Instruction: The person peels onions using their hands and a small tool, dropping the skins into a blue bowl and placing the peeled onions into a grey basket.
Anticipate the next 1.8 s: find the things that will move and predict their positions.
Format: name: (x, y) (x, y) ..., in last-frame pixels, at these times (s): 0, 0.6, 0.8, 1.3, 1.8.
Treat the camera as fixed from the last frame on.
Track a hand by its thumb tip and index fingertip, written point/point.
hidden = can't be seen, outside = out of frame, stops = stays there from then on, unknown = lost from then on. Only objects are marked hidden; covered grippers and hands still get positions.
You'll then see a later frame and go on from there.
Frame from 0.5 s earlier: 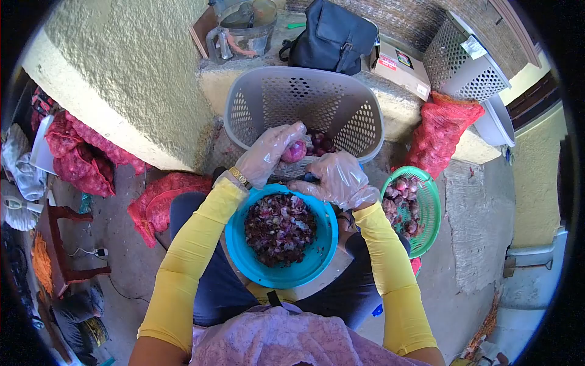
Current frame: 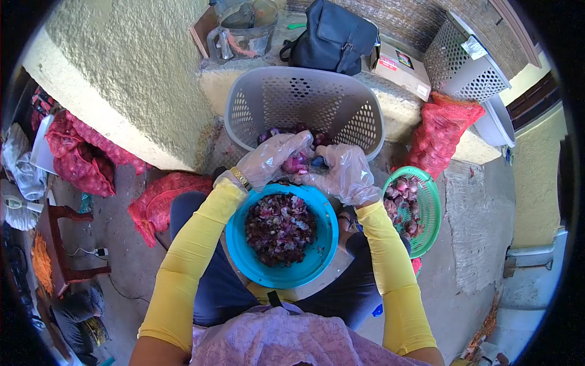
left hand: (309, 157)/(311, 154) (308, 152)/(311, 154) (306, 142)/(310, 157) (309, 156)/(313, 153) (309, 139)/(310, 158)

